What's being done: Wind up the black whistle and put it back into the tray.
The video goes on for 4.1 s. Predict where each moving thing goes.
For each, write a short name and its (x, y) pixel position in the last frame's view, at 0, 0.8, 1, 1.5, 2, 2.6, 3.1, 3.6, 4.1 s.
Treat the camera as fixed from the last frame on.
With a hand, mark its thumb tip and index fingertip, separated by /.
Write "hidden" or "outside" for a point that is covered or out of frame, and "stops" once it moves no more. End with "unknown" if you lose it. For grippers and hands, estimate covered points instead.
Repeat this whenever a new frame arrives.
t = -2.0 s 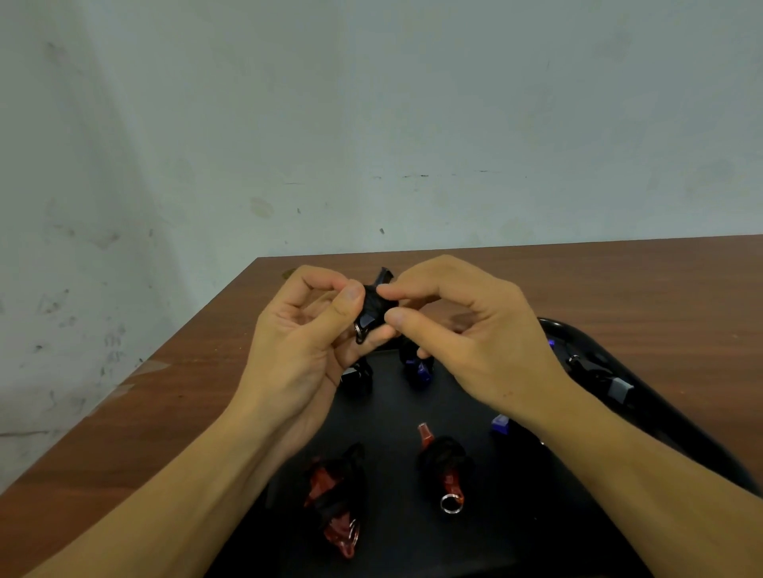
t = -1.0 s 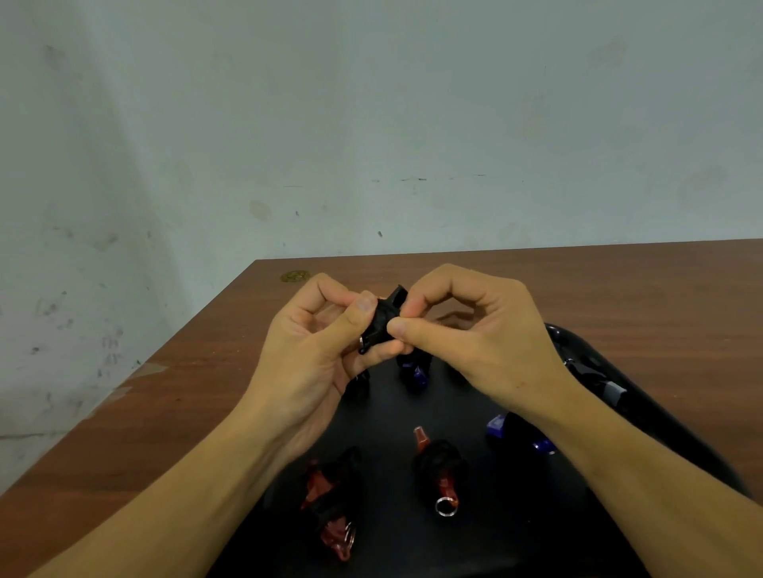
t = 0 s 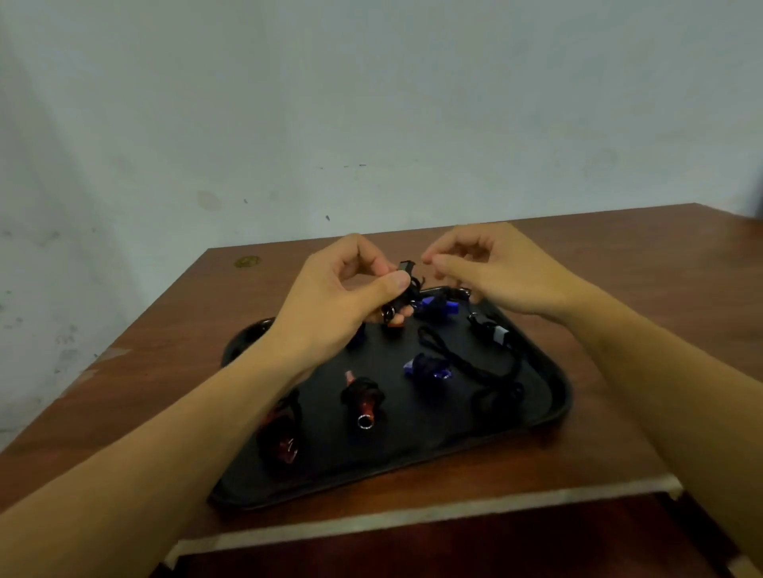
black whistle with cord: (403, 292) (440, 302) (449, 314) (490, 359) (486, 368) stops
black whistle with cord: (491, 330) (501, 286) (533, 223) (562, 171) (495, 248) (400, 166) (317, 180) (278, 177) (316, 275)
left hand: (403, 277)/(384, 279) (450, 304)/(424, 296) (466, 310)/(433, 309) (510, 343)/(475, 347) (477, 301)/(458, 317) (406, 160)/(411, 180) (322, 206)/(337, 209) (262, 199)/(265, 189) (284, 270)/(307, 259)
right hand: (435, 259)/(423, 262) (488, 291)/(493, 280) (517, 222)/(522, 215) (553, 172)/(558, 157) (479, 256)/(478, 236) (420, 181)/(408, 153) (360, 154)/(345, 151) (281, 219)/(274, 237) (290, 226)/(300, 241)

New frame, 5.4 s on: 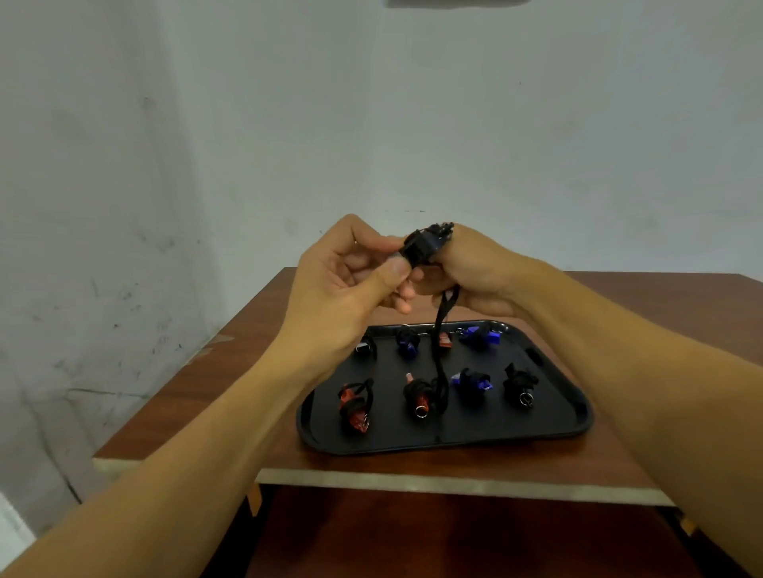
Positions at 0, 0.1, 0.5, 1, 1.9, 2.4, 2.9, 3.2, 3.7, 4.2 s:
black whistle with cord: (423, 244) (414, 242) (390, 266) (424, 270) (406, 276) (421, 298) (440, 304) (412, 275) (414, 301) (432, 312)
left hand: (401, 268)/(396, 256) (394, 263)/(388, 255) (379, 272)/(377, 272) (401, 276)/(401, 272) (392, 282)/(392, 279) (404, 302)/(408, 300) (419, 307)/(420, 301) (397, 285)/(396, 280) (402, 302)/(409, 299) (412, 312)/(417, 308)
right hand: (395, 258)/(415, 274) (391, 258)/(402, 276) (400, 264)/(404, 292) (411, 238)/(425, 267) (411, 296)/(398, 301) (424, 281)/(428, 291) (427, 282)/(433, 302) (413, 293)/(408, 297) (414, 291)/(417, 300) (428, 283)/(430, 295)

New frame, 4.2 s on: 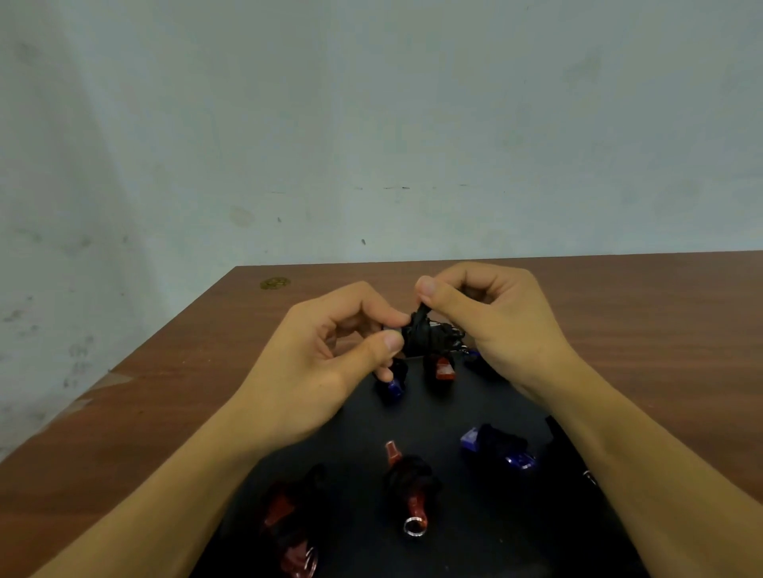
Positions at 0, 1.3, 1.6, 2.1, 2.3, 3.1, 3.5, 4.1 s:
black whistle with cord: (427, 336) (356, 277) (356, 290) (381, 310) stops
left hand: (393, 338)/(401, 331) (335, 290)/(331, 286) (340, 295)/(340, 293) (375, 320)/(378, 321) (374, 312)/(374, 311) (383, 283)/(420, 328) (389, 297)/(391, 342) (392, 313)/(409, 345)
right hand: (418, 286)/(422, 307) (383, 337)/(394, 351) (385, 339)/(388, 343) (396, 311)/(377, 287) (388, 332)/(371, 285) (387, 308)/(366, 292) (386, 319)/(372, 290) (393, 333)/(379, 298)

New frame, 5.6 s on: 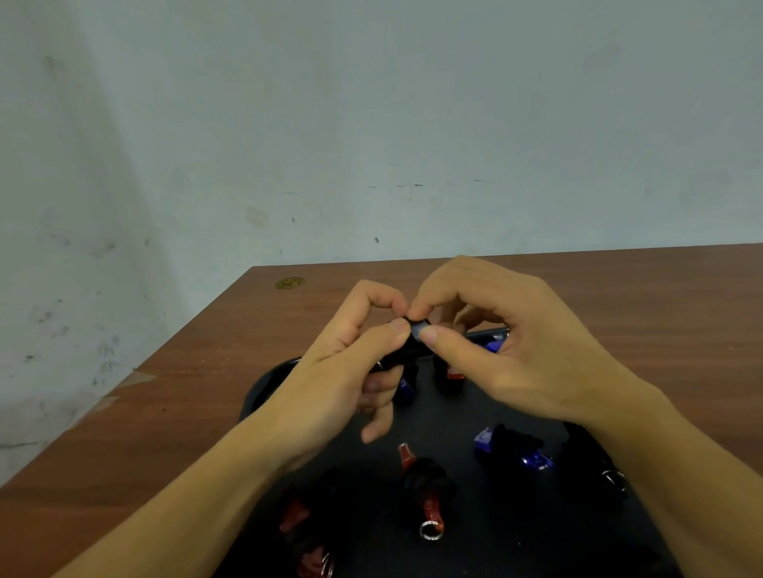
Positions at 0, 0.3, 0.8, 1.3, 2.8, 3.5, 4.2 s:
black whistle with cord: (405, 342) (408, 344) (404, 331) (393, 325) (386, 309) (393, 315) (405, 301)
left hand: (405, 327)/(413, 324) (412, 329)/(417, 321) (401, 320)/(398, 316) (393, 294)/(400, 322) (388, 300)/(397, 290) (391, 331)/(411, 293) (390, 315)/(406, 261)
right hand: (424, 330)/(415, 322) (424, 334)/(423, 318) (421, 316)/(418, 307) (413, 307)/(408, 300) (411, 292)/(422, 331) (405, 312)/(414, 310) (430, 292)/(422, 267)

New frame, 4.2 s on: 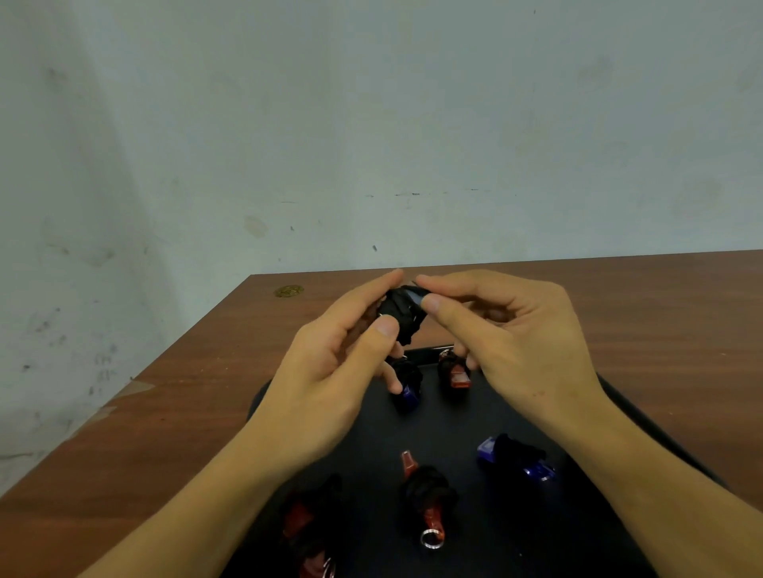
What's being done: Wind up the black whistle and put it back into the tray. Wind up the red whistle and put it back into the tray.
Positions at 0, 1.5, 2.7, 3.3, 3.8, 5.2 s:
black whistle with cord: (403, 311) (368, 303) (422, 337) (624, 439) hidden hidden
red whistle with black cord: (310, 533) (310, 533) (310, 533) (312, 538) (328, 404) (307, 331)
left hand: (389, 325)/(404, 272) (379, 314)/(383, 277) (400, 350)/(391, 265) outside/(344, 514) (347, 444)/(341, 388) (298, 327)/(335, 313)
right hand: (428, 302)/(419, 278) (398, 321)/(395, 312) (409, 302)/(416, 293) (566, 396)/(574, 394) (406, 372)/(406, 369) (417, 279)/(413, 267)

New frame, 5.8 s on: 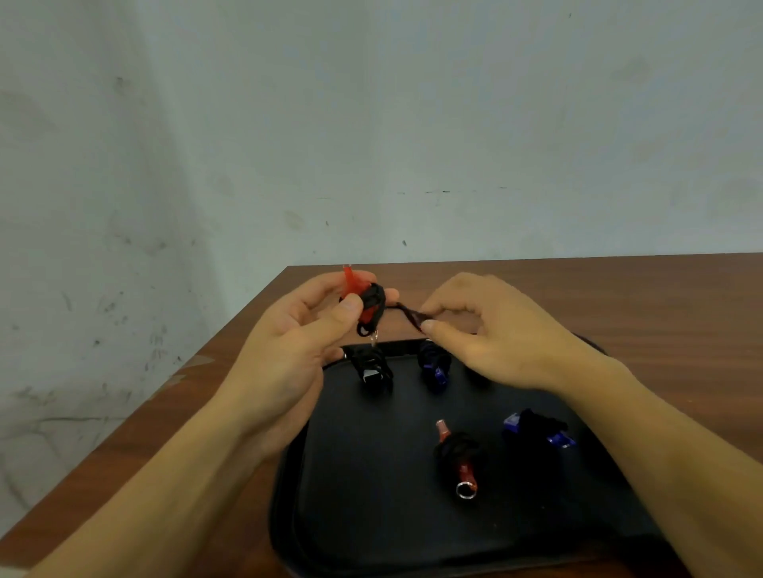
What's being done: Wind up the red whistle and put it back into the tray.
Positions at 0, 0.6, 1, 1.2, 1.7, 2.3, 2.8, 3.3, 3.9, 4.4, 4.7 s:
red whistle with black cord: (364, 301) (351, 273) (363, 304) (377, 332) (435, 352) (424, 293) (400, 286) (405, 316) (431, 340) (441, 342) (421, 306)
left hand: (361, 300)/(374, 282) (362, 286)/(361, 255) (370, 316)/(381, 288) (385, 340)/(403, 318) (425, 375)/(400, 320) (424, 307)/(418, 296) (398, 286)/(394, 268) (407, 326)/(408, 314) (431, 353)/(432, 337) (441, 352)/(461, 319) (428, 322)/(426, 293)
right hand: (425, 320)/(412, 320) (393, 291)/(375, 308) (383, 330)/(389, 354) (391, 336)/(405, 357) (413, 329)/(424, 340) (422, 278)/(413, 295) (417, 301)/(404, 310) (405, 326)/(415, 332) (424, 307)/(438, 329) (421, 305)/(409, 314) (433, 296)/(418, 308)

